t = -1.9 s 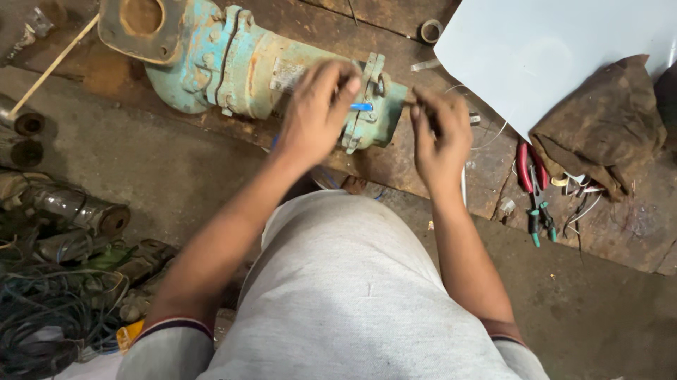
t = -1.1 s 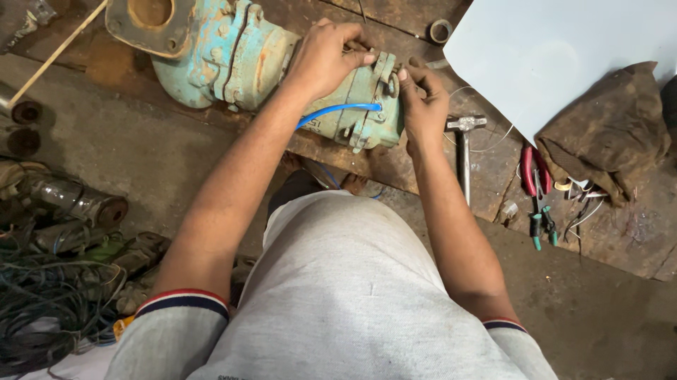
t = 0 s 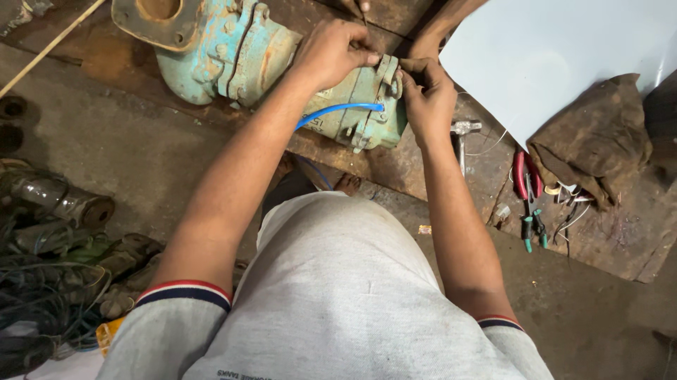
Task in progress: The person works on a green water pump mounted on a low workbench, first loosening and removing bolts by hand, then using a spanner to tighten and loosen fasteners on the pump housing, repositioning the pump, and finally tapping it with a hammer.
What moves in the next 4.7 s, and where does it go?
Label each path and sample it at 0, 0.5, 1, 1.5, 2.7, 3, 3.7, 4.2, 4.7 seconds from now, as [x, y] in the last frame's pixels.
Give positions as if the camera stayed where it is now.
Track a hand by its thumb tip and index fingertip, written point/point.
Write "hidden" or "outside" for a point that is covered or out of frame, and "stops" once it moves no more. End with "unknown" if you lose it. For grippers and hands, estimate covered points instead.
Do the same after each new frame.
left hand: [375, 58]/[372, 48] [377, 55]/[371, 46] [377, 59]/[375, 49] [380, 59]/[376, 47] [380, 60]/[375, 45] [378, 61]/[374, 47] [381, 49]/[378, 38] [385, 44]/[379, 26] [381, 63]/[381, 36]
right hand: [399, 72]/[404, 66] [400, 71]/[405, 65] [404, 60]/[409, 67] [405, 60]/[413, 66] [409, 52]/[412, 55] [409, 50]/[412, 52] [411, 49]/[413, 54] [410, 45]/[411, 54] [410, 46]/[408, 63]

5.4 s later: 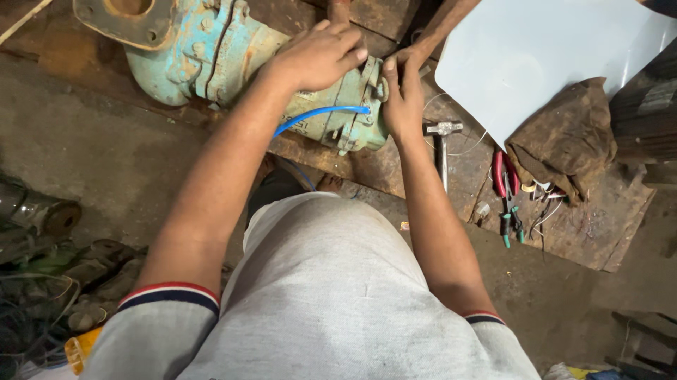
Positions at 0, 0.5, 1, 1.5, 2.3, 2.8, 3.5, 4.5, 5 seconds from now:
left hand: [362, 53]/[358, 36] [362, 56]/[359, 41] [363, 57]/[362, 34] [358, 63]/[352, 50] [361, 60]/[357, 45] [369, 55]/[367, 35] [256, 158]/[257, 144] outside [166, 68]/[179, 57]
right hand: [389, 59]/[389, 61] [388, 58]/[387, 62] [386, 58]/[385, 60] [387, 57]/[386, 59] [387, 56]/[383, 58] [393, 60]/[388, 69] [449, 88]/[445, 96] [422, 237]/[419, 229] [379, 200]/[383, 197]

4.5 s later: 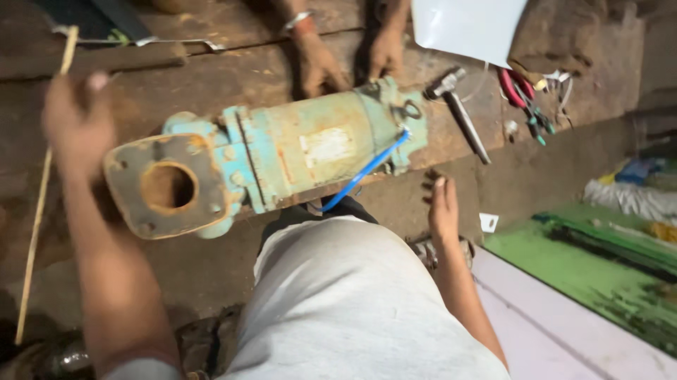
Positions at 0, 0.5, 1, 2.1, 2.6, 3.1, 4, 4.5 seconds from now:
left hand: [98, 85]/[88, 81] [130, 183]/[129, 161] [129, 167]/[127, 139] [110, 152]/[82, 134] [141, 119]/[82, 91] [133, 177]/[81, 183] [229, 194]/[222, 185] [193, 186]/[183, 178]
right hand: [442, 180]/[433, 172] [388, 172]/[387, 165] [391, 189]/[389, 183] [409, 133]/[404, 140] [444, 114]/[428, 98] [414, 100]/[418, 73] [298, 113]/[299, 102] [331, 96]/[330, 91]

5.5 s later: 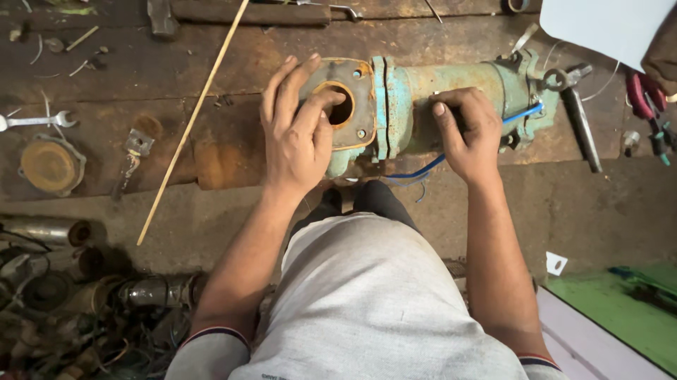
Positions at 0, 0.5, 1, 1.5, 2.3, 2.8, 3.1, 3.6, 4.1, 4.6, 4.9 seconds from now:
steel double-ended ring spanner: hidden hidden hidden hidden hidden outside outside [307, 46] [459, 129] [479, 159] [492, 149]
left hand: [321, 114]/[335, 101] [341, 89]/[314, 73] [315, 87]/[288, 59] [305, 79]/[284, 50] [303, 55]/[279, 30] [324, 60]/[299, 33] [261, 56]/[258, 49] [297, 96]/[296, 82] [404, 138]/[405, 125] [400, 123]/[402, 104] [402, 90]/[399, 69]
right hand: [438, 105]/[439, 102] [420, 111]/[421, 103] [407, 117]/[406, 107] [402, 112]/[405, 102] [404, 95]/[400, 90] [424, 49]/[411, 37] [405, 39]/[404, 33] [449, 81]/[440, 79] [484, 133]/[453, 94] [444, 161]/[458, 142] [463, 149]/[464, 128]

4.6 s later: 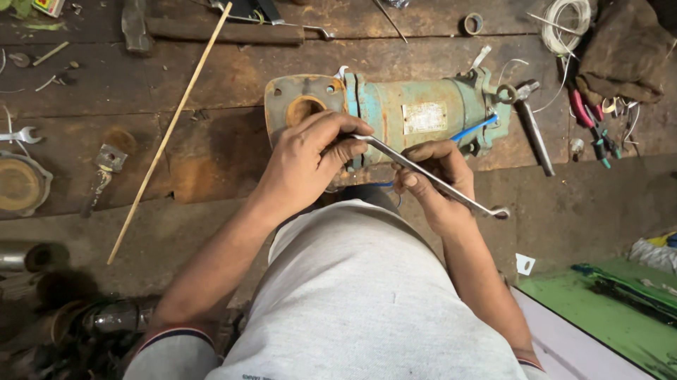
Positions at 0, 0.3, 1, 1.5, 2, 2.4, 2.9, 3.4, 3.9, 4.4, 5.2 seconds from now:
steel double-ended ring spanner: [432, 177] [444, 167] [422, 150] [431, 122] [403, 125] [368, 30] [417, 92] [399, 130] [410, 46] [404, 21] [393, 132]
left hand: [364, 144]/[366, 127] [366, 114]/[363, 95] [329, 85]/[327, 68] [329, 90]/[327, 73] [334, 89]/[335, 72] [333, 89]/[334, 73] [334, 89]/[337, 72] [338, 94]/[338, 76] [335, 98]/[335, 80] [336, 94]/[337, 74] [332, 71]/[320, 81]
right hand: [407, 177]/[419, 159] [423, 166]/[424, 146] [425, 131]/[407, 119] [410, 100]/[416, 92] [377, 98]/[386, 96] [351, 16]/[367, 44] [399, 79]/[400, 85] [388, 109]/[388, 108] [391, 42]/[397, 40] outside/[401, 6] [379, 114]/[383, 106]

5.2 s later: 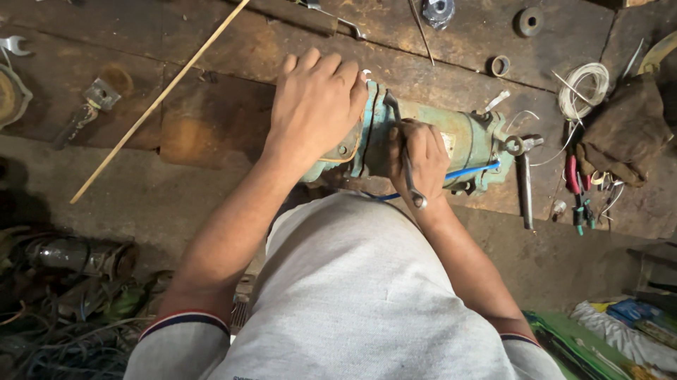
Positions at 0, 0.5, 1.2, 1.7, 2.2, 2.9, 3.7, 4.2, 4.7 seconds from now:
steel double-ended ring spanner: [406, 156] [434, 120] [463, 78] [435, 117] [391, 55] [432, 118] [395, 158] [398, 156] [399, 56]
right hand: [394, 131]/[400, 125] [421, 92]/[426, 86] [465, 47]/[450, 65] [430, 109]/[435, 98] [391, 35]/[390, 53] [427, 102]/[428, 97] [386, 160]/[391, 156] [380, 172]/[395, 156] outside/[392, 19]

